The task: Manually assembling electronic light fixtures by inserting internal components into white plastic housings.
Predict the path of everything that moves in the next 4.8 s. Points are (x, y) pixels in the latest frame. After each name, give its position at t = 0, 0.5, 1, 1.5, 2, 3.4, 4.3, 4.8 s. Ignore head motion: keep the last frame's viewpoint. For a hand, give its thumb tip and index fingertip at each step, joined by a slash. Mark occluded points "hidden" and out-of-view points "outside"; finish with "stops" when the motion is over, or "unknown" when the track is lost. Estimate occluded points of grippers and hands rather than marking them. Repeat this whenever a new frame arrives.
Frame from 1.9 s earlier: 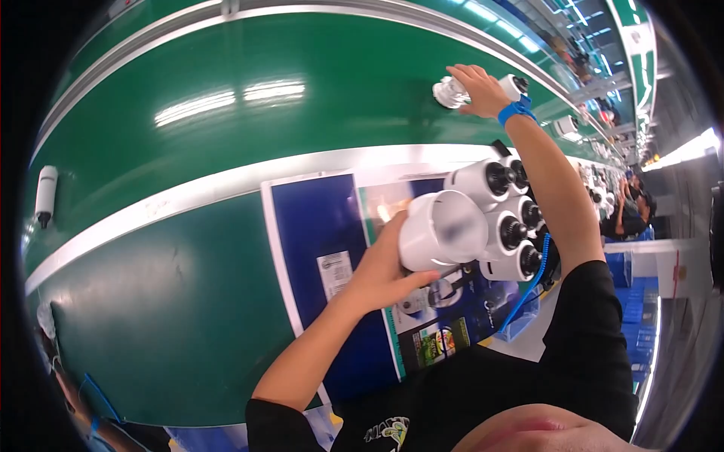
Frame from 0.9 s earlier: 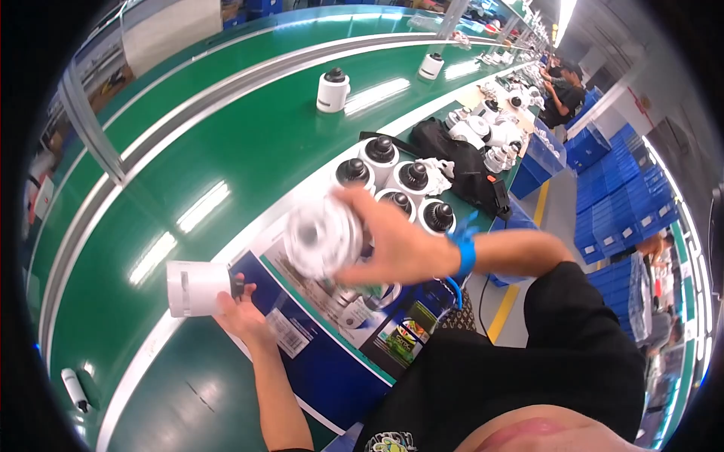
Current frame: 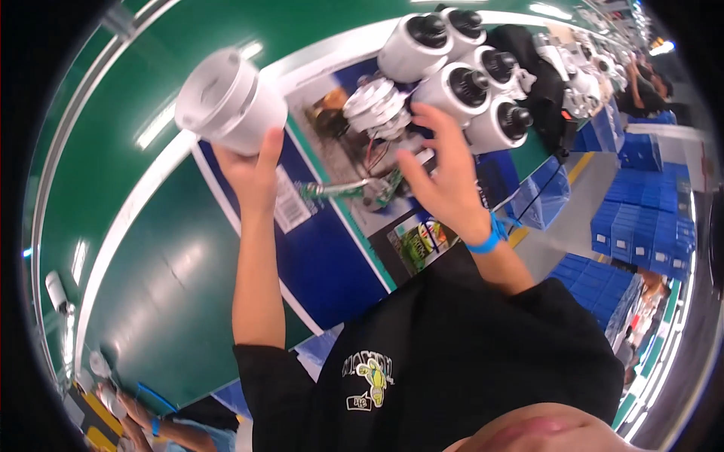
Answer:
white cylindrical plastic housing: (232, 103) (249, 107) (274, 105) (278, 104) (300, 112) (325, 129) (330, 122) (328, 120)
white inner module with wired circuit board: (377, 108) (378, 112) (381, 110) (376, 110) (382, 111) (392, 94) (393, 102) (395, 108)
left hand: (281, 128)/(235, 106) (307, 134)/(242, 98) (313, 134)/(247, 101) (314, 137)/(250, 102) (325, 140)/(251, 100) (328, 148)/(298, 99) (326, 148)/(293, 96) (327, 148)/(286, 99)
right hand: (402, 157)/(422, 111) (402, 200)/(397, 178) (367, 212)/(365, 189) (417, 177)/(410, 159) (372, 165)/(361, 146) (341, 162)/(349, 155) (409, 179)/(416, 154) (405, 124)/(409, 114)

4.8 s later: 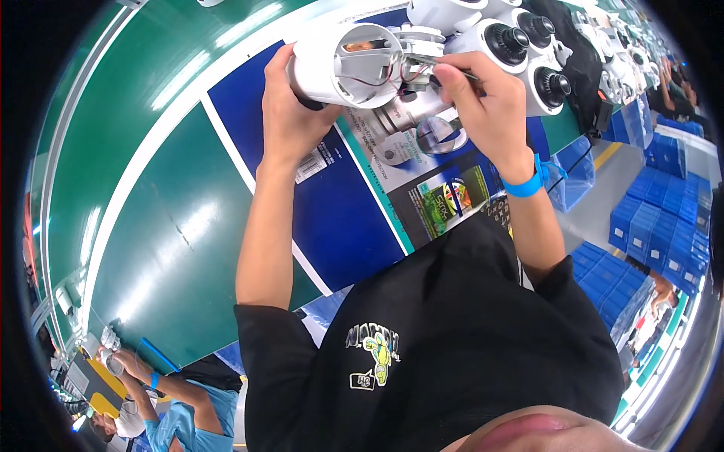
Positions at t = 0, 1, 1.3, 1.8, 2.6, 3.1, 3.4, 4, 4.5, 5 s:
white cylindrical plastic housing: (345, 67) (349, 70) (353, 65) (345, 65) (357, 78) (358, 75) (355, 74) (351, 71) (343, 68) (336, 73)
white inner module with wired circuit board: (420, 54) (422, 57) (422, 56) (415, 59) hidden hidden hidden (423, 68) (412, 60) (413, 69)
left hand: (344, 98)/(298, 45) (342, 98)/(305, 42) (342, 98)/(311, 41) (336, 96)/(303, 45) (347, 98)/(317, 42) (342, 96)/(320, 44) (339, 96)/(319, 44) (340, 95)/(311, 42) (336, 90)/(299, 41) (325, 82)/(297, 39)
right hand: (432, 72)/(436, 62) (440, 62)/(450, 63) (434, 49)/(451, 55) (418, 52)/(432, 50) (405, 70)/(402, 52) (406, 58)/(404, 48) (405, 54)/(403, 41) (446, 85)/(434, 49) (443, 97)/(422, 52) (426, 83)/(414, 21)

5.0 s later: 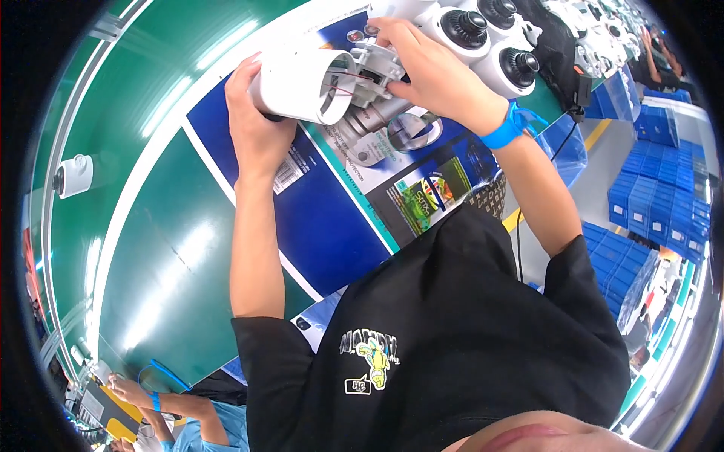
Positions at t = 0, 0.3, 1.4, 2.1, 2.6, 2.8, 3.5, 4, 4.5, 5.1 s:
white cylindrical plastic housing: (302, 86) (289, 73) (310, 78) (317, 84) (310, 81) (313, 79) (320, 84) (317, 76) (316, 77) (325, 82)
white inner module with wired circuit board: (376, 70) (379, 83) (387, 80) (395, 94) (393, 84) (392, 85) (399, 83) (398, 69) (388, 72) (382, 70)
left hand: (295, 95)/(259, 59) (284, 94)/(248, 58) (309, 107)/(269, 60) (312, 106)/(280, 59) (311, 112)/(272, 63) (312, 111)/(275, 60) (324, 127)/(294, 63) (323, 118)/(287, 60) (323, 109)/(284, 56) (340, 116)/(299, 56)
right hand: (392, 82)/(369, 23) (384, 108)/(370, 48) (399, 106)/(393, 45) (401, 58)/(402, 83) (406, 114)/(392, 43) (412, 113)/(385, 51) (425, 112)/(398, 50) (415, 40)/(403, 46) (397, 34)/(403, 71) (387, 34)/(391, 37)

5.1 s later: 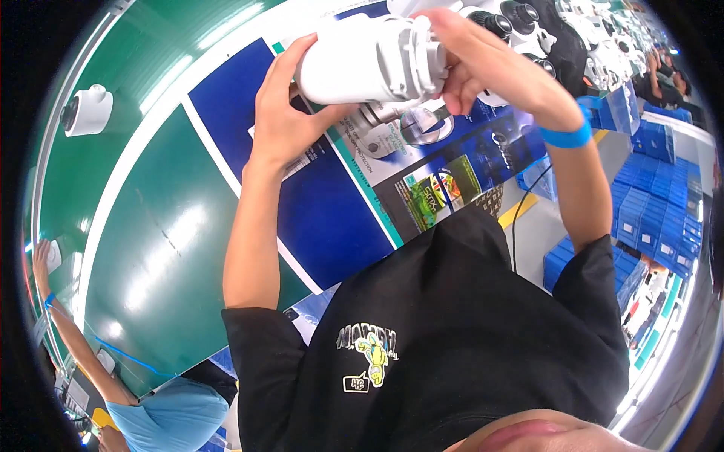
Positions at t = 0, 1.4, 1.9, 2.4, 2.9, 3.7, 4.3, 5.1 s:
white cylindrical plastic housing: (346, 63) (377, 94) (357, 92) (355, 89) (358, 87) (391, 76) (383, 82) (380, 106)
white inner module with wired circuit board: (412, 59) hidden (354, 77) (358, 77) (374, 77) (388, 85) (392, 88) (434, 101)
left hand: (357, 101)/(322, 34) (357, 167)/(363, 78) (379, 107)/(361, 23) (384, 109)/(390, 53) (394, 109)/(410, 61) (413, 112)/(417, 57) (400, 103)/(409, 57) (444, 138)/(456, 87)
right hand: (429, 23)/(422, 28) (378, 173)/(393, 47) (336, 138)/(365, 47) (339, 135)/(370, 48) (340, 137)/(375, 49) (407, 108)/(369, 71) (400, 105)/(370, 56) (376, 140)/(369, 59)

